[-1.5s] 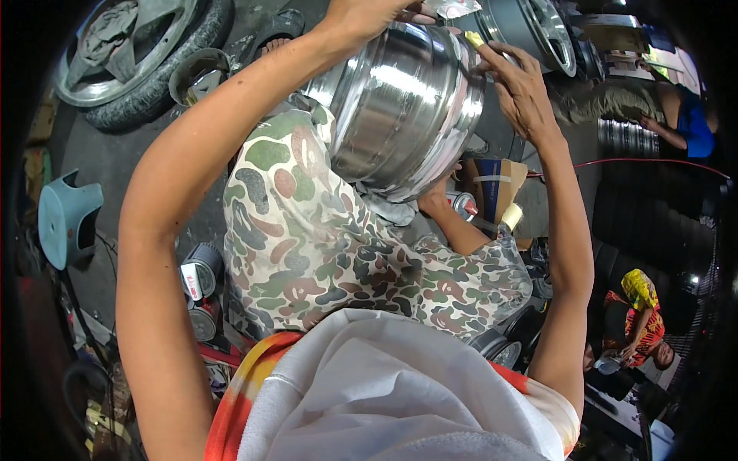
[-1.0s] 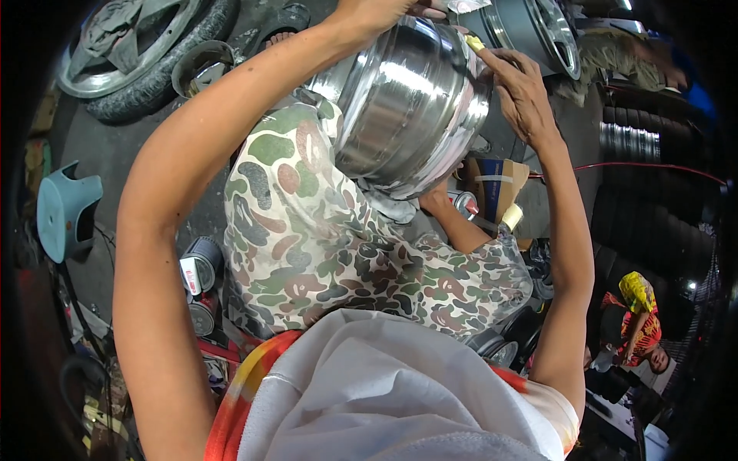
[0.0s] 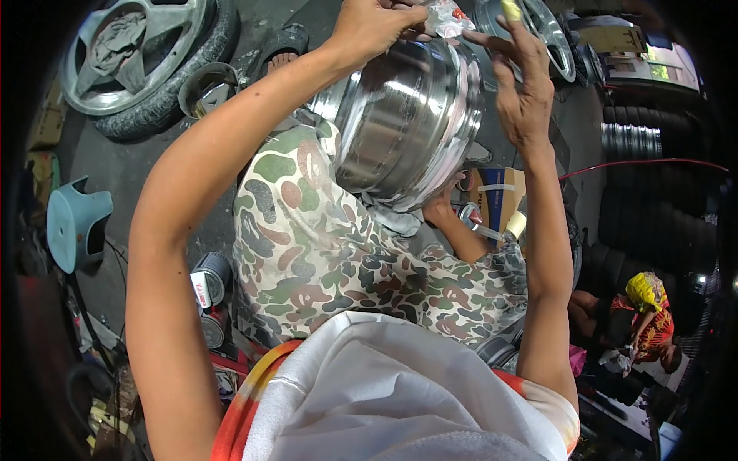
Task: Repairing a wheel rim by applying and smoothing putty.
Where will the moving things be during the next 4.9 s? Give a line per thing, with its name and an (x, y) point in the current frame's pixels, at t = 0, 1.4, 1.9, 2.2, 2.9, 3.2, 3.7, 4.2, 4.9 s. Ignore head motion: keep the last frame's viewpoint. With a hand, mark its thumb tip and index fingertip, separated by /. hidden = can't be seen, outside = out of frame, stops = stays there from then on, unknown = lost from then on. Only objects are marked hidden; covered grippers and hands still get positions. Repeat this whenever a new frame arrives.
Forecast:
small white and red putty card: (447, 17) (452, 24) (450, 24) (452, 25) (451, 26) (454, 25) hidden hidden (431, 25)
right hand: (506, 57)/(506, 17) (510, 87)/(506, 50) (500, 74)/(490, 43) (505, 82)/(496, 51) (503, 83)/(491, 53) (500, 78)/(488, 47) (497, 98)/(479, 71) (496, 100)/(504, 69) (474, 63)/(471, 25)

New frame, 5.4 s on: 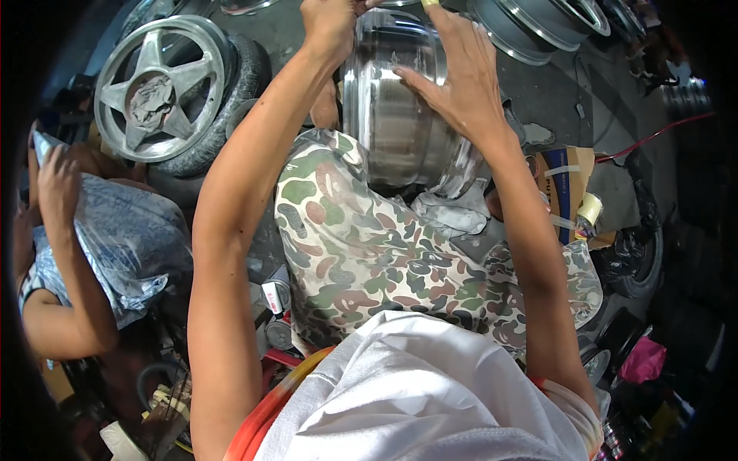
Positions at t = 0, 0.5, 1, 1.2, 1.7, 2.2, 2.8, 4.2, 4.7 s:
polished metal wheel rim with putty patches: (413, 101) (416, 103) (418, 114) (418, 114) (416, 112) (417, 113) (418, 114) (419, 114) (425, 116)
left hand: outside outside (375, 10)/(371, 11) (377, 7)/(372, 8) outside/(373, 1) outside outside outside outside
right hand: (415, 69)/(436, 2) (412, 69)/(438, 2) (501, 110)/(514, 70) (470, 108)/(465, 68) (444, 106)/(421, 71) (451, 115)/(434, 79) (449, 87)/(431, 51) (446, 89)/(420, 60) (449, 96)/(425, 66)

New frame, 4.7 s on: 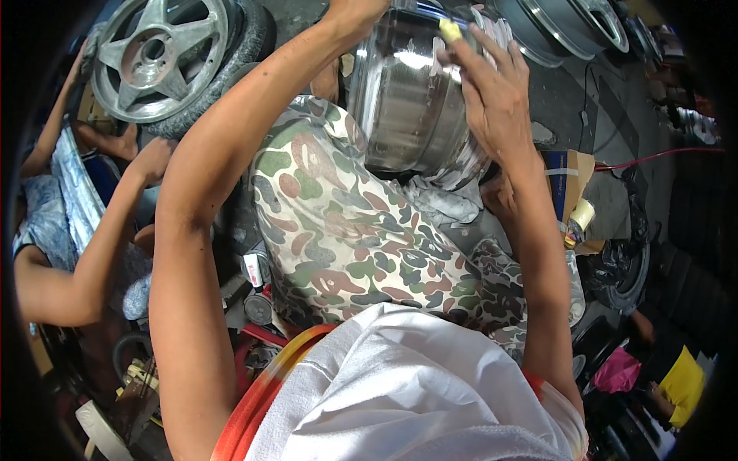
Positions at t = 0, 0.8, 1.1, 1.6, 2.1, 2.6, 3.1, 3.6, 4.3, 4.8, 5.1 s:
polished metal wheel rim with putty patches: (429, 95) (427, 94) (425, 93) (423, 89) (424, 92) (425, 95) (424, 93) (425, 85) (426, 83) (433, 84) (420, 67)
small white and red putty card: hidden hidden hidden hidden outside (449, 2) outside hidden hidden hidden hidden
right hand: (460, 76)/(438, 39) (465, 65)/(449, 27) (458, 80)/(440, 42) (445, 127)/(422, 96) (467, 107)/(467, 72) (485, 80)/(492, 48) (468, 54)/(462, 22) (427, 72)/(418, 42) (420, 76)/(404, 48) (422, 88)/(404, 62) (540, 108)/(549, 72)

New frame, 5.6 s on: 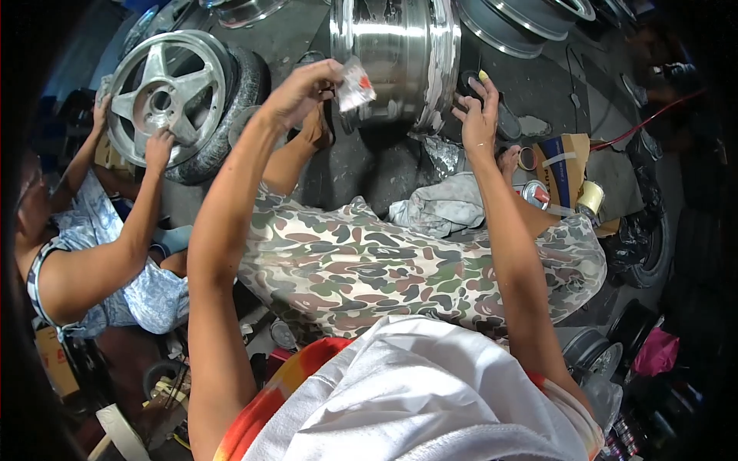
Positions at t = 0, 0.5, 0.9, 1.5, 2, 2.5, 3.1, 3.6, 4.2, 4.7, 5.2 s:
polished metal wheel rim with putty patches: (395, 60) (395, 60) (407, 53) (387, 109) (390, 107) (379, 111) (366, 109) stops
small white and red putty card: (354, 85) (386, 86) (397, 76) (336, 14) (297, 27) (333, 37) (293, 25) (304, 32) (280, 26) (275, 24) (333, 24)
left hand: (333, 71)/(337, 73) (371, 74)/(371, 80) (377, 63)/(378, 69) (317, 13)/(309, 21) (276, 18)/(286, 18) (306, 25)/(322, 24) (274, 23)/(283, 24) (272, 29)/(273, 31) (247, 31)/(249, 31) (249, 31)/(251, 32) (306, 28)/(306, 24)
right hand: (467, 98)/(480, 77) (459, 70)/(484, 58) (471, 65)/(496, 57) (515, 27)/(502, 35) (539, 50)/(529, 48) (520, 59)/(504, 55) (513, 62)/(505, 52) (403, 77)/(412, 47) (353, 100)/(326, 80) (353, 107)/(326, 89) (498, 108)/(510, 85)

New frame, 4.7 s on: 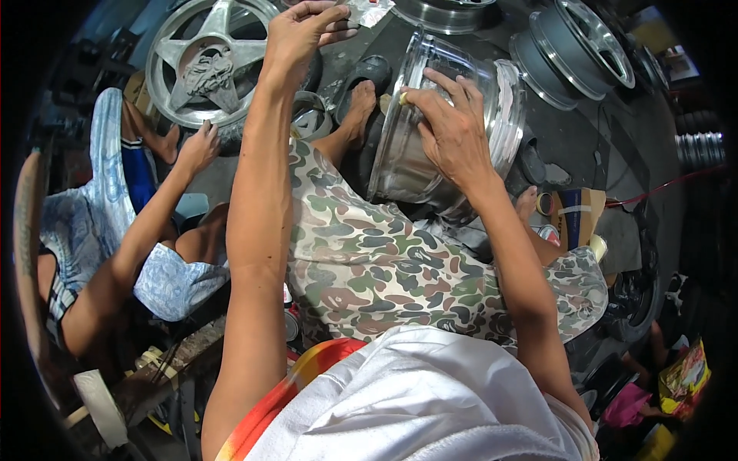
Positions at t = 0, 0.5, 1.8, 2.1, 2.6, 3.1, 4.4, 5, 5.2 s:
polished metal wheel rim with putty patches: (447, 124) (447, 124) (456, 130) (409, 128) (401, 99) (406, 97) (384, 96) (398, 92) (396, 93)
small white and red putty card: (369, 10) (432, 33) hidden hidden hidden hidden hidden (425, 24) (415, 28)
left hand: (341, 8)/(339, 10) (407, 27)/(404, 23) (456, 50)/(450, 37) (436, 42)/(433, 30) outside outside (415, 2)/(408, 4) (416, 9)/(409, 9) (407, 3)/(400, 2)
right hand: (427, 119)/(411, 95) (551, 156)/(565, 139) (474, 140)/(482, 135) (455, 128)/(479, 132) (468, 122)/(474, 114) (444, 112)/(438, 99) (438, 85)/(468, 69) (449, 52)/(446, 36) (469, 70)/(475, 55)

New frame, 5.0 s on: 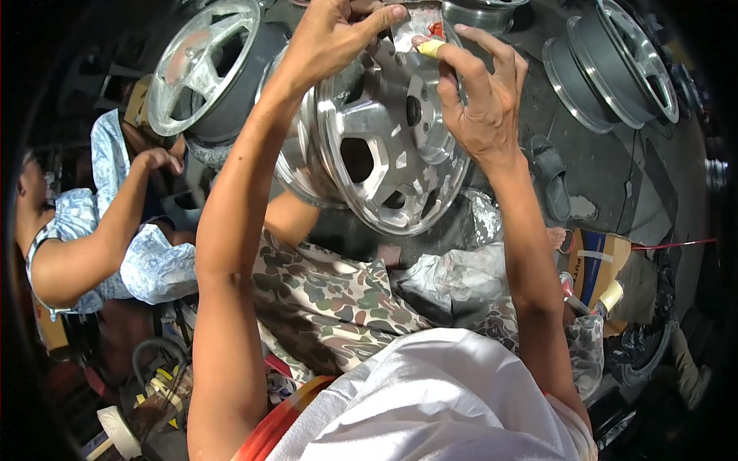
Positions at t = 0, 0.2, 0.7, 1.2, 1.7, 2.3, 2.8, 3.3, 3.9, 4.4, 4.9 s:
polished metal wheel rim with putty patches: (375, 124) (372, 125) (377, 129) (375, 131) (370, 133) (371, 131) (384, 122) (375, 124) (485, 136) (496, 139) (496, 139)
small white and red putty card: (417, 28) (404, 34) hidden hidden hidden hidden hidden (370, 27) hidden hidden hidden
left hand: (402, 8)/(395, 9) (388, 1)/(381, 1) outside/(382, 3) outside/(388, 2) outside/(386, 0) outside outside (343, 12)/(341, 6) (422, 28)/(422, 28) outside (352, 8)/(353, 3)
right hand: (449, 65)/(436, 43) (483, 90)/(490, 68) (468, 123)/(459, 111) (467, 123)/(455, 111) (466, 137)/(452, 124) (470, 145)/(460, 137) (480, 135)/(487, 130) (495, 144)/(474, 128) (599, 194)/(588, 166) (672, 174)/(669, 159) (658, 272)/(672, 239)

